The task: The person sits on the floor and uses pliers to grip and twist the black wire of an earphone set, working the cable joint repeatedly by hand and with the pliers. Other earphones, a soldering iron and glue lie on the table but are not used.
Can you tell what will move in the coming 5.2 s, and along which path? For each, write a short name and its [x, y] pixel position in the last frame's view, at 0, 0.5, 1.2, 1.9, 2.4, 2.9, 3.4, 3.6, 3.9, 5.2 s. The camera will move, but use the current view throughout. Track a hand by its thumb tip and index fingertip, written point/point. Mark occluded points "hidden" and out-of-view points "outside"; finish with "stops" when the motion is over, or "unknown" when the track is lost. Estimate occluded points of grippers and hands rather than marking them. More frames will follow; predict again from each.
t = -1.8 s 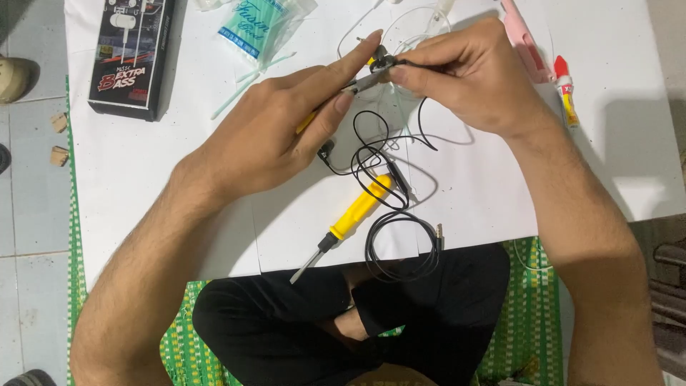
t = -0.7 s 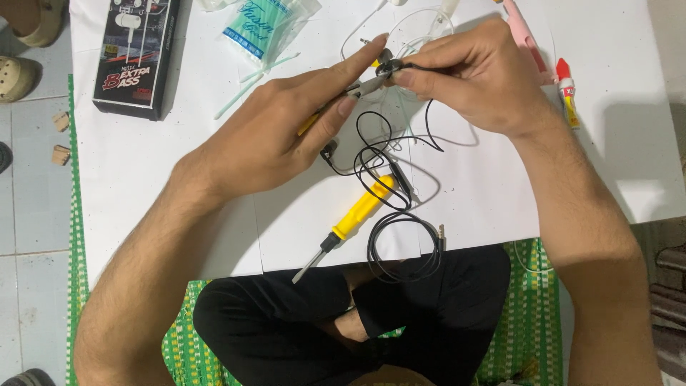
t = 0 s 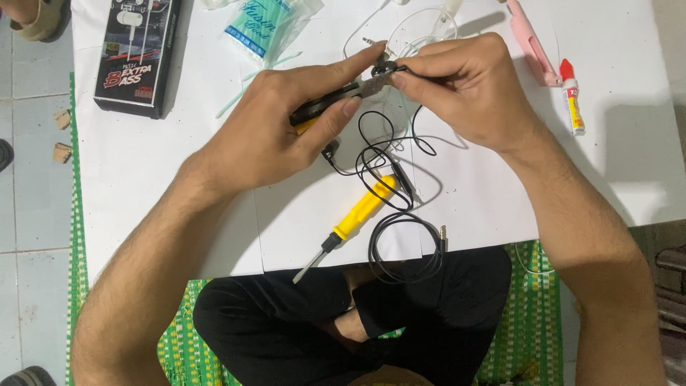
left hand: [356, 110]/[376, 57] [362, 109]/[376, 45] [353, 113]/[381, 59] [350, 124]/[385, 76] [353, 126]/[384, 74] [349, 119]/[379, 67] [352, 117]/[377, 65] [354, 115]/[377, 60] [352, 111]/[377, 58] [346, 116]/[373, 70]
right hand: [399, 86]/[388, 80] [397, 77]/[388, 73] [398, 90]/[391, 85] [412, 97]/[405, 80] [414, 99]/[406, 80] [401, 91]/[394, 79] [398, 88]/[388, 79] [397, 82]/[387, 76] [396, 83]/[384, 70] [392, 92]/[384, 82]

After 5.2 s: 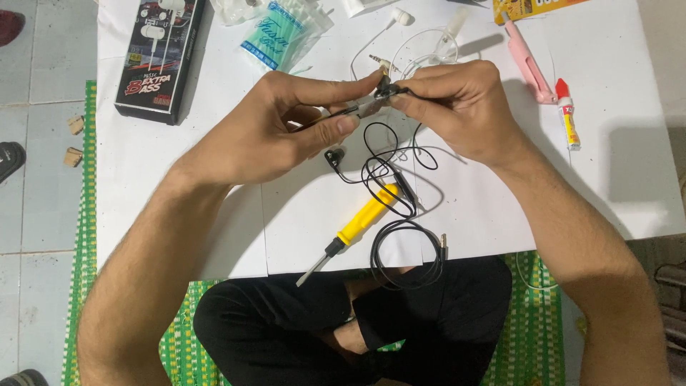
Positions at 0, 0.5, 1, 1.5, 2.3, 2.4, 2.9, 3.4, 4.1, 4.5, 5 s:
black and yellow cutting tool: [342, 112] [346, 108] [349, 107] [345, 110] [345, 124] [347, 119] [344, 114] [346, 111] [356, 109] [345, 109] [345, 108]
left hand: [355, 129]/[381, 89] [359, 126]/[382, 85] [365, 122]/[383, 81] [358, 129]/[380, 92] [348, 149]/[379, 116] [352, 141]/[381, 108] [356, 132]/[384, 94] [361, 129]/[383, 91] [361, 121]/[380, 69] stops
right hand: [397, 109]/[390, 100] [398, 100]/[387, 89] [398, 98]/[389, 88] [399, 104]/[391, 95] [410, 122]/[401, 109] [407, 119]/[401, 102] [402, 111]/[395, 102] [398, 107]/[389, 98] [398, 99]/[388, 86] [400, 100]/[389, 89] [399, 104]/[391, 92]

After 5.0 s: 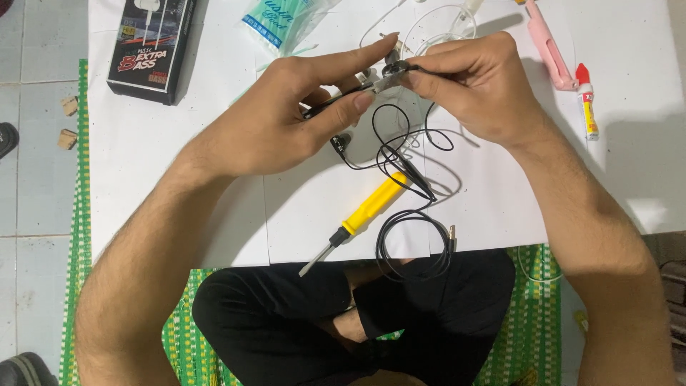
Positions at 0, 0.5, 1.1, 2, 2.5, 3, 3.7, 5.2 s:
black and yellow cutting tool: [353, 90] [351, 101] [354, 108] [351, 97] [353, 95] [355, 91] [355, 94] [355, 97]
left hand: [366, 103]/[394, 43] [364, 111]/[401, 62] [359, 133]/[404, 78] [365, 117]/[400, 63] [372, 115]/[396, 59] [373, 110]/[395, 54] [374, 109]/[400, 59] [373, 118]/[401, 70]
right hand: [408, 87]/[400, 73] [418, 99]/[410, 81] [427, 110]/[419, 91] [412, 95]/[408, 89] [412, 91]/[402, 78] [409, 85]/[400, 74] [412, 95]/[405, 82] [412, 96]/[409, 82]

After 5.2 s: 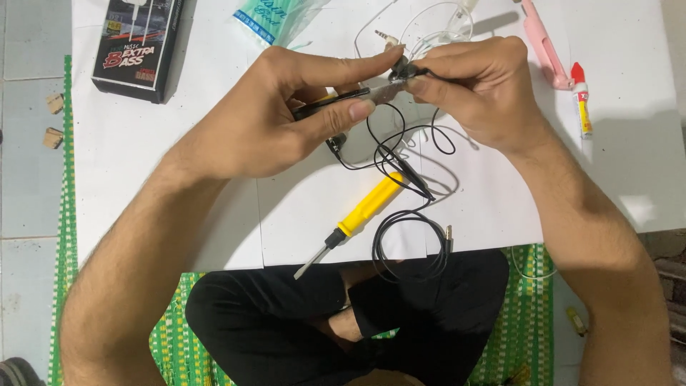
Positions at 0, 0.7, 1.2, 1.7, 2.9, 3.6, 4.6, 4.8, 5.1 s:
left hand: [369, 116]/[398, 66] [374, 108]/[394, 57] [377, 105]/[391, 55] [370, 117]/[395, 70] [359, 128]/[393, 90] [367, 125]/[394, 81] [358, 133]/[390, 87] [355, 137]/[390, 91] [357, 130]/[389, 85]
right hand: [409, 93]/[406, 78] [411, 84]/[401, 77] [406, 78]/[395, 70] [410, 96]/[401, 83] [422, 107]/[414, 85] [424, 102]/[418, 75] [420, 109]/[408, 86] stops

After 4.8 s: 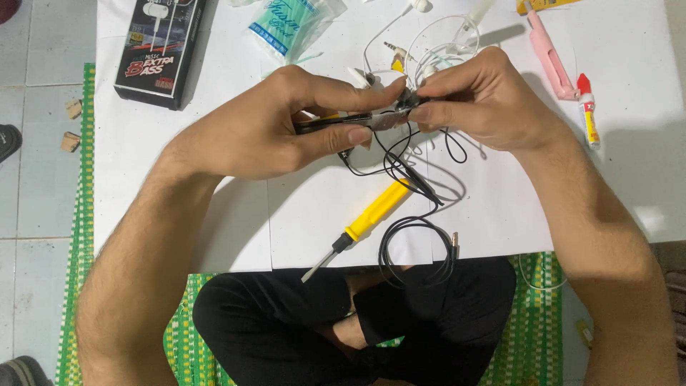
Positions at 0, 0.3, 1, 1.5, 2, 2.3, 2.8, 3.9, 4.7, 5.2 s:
left hand: [361, 148]/[395, 106] [363, 141]/[394, 100] [365, 133]/[392, 95] [369, 121]/[391, 83] [373, 119]/[393, 80] [376, 124]/[393, 82] [373, 127]/[388, 85] [370, 132]/[398, 84] [358, 156]/[395, 113] [357, 156]/[393, 112]
right hand: [422, 123]/[412, 103] [420, 121]/[411, 99] [411, 115]/[402, 103] [408, 106]/[396, 94] [409, 99]/[398, 89] [408, 102]/[397, 94] [404, 109]/[391, 96] [409, 119]/[398, 104] [414, 138]/[408, 124] [415, 137]/[408, 126]

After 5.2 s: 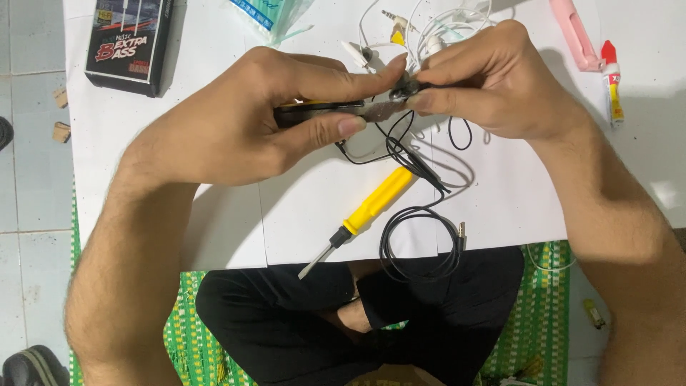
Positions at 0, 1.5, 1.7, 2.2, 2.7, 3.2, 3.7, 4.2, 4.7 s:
black and yellow cutting tool: [344, 105] [342, 88] [342, 87] [343, 84] [345, 89] [346, 88] [346, 87] stops
left hand: [352, 138]/[394, 84] [367, 107]/[388, 48] [368, 103]/[385, 45] [368, 98]/[386, 35] [372, 104]/[380, 32] [373, 100]/[386, 36] [371, 103]/[387, 37] [376, 104]/[387, 37] [380, 99]/[388, 32]
right hand: [420, 110]/[412, 97] [406, 77]/[397, 69] [407, 74]/[397, 69] [405, 70]/[393, 60] [404, 74]/[391, 58] [405, 75]/[393, 63] [408, 75]/[396, 63] [414, 69]/[405, 63] [413, 62]/[402, 55]

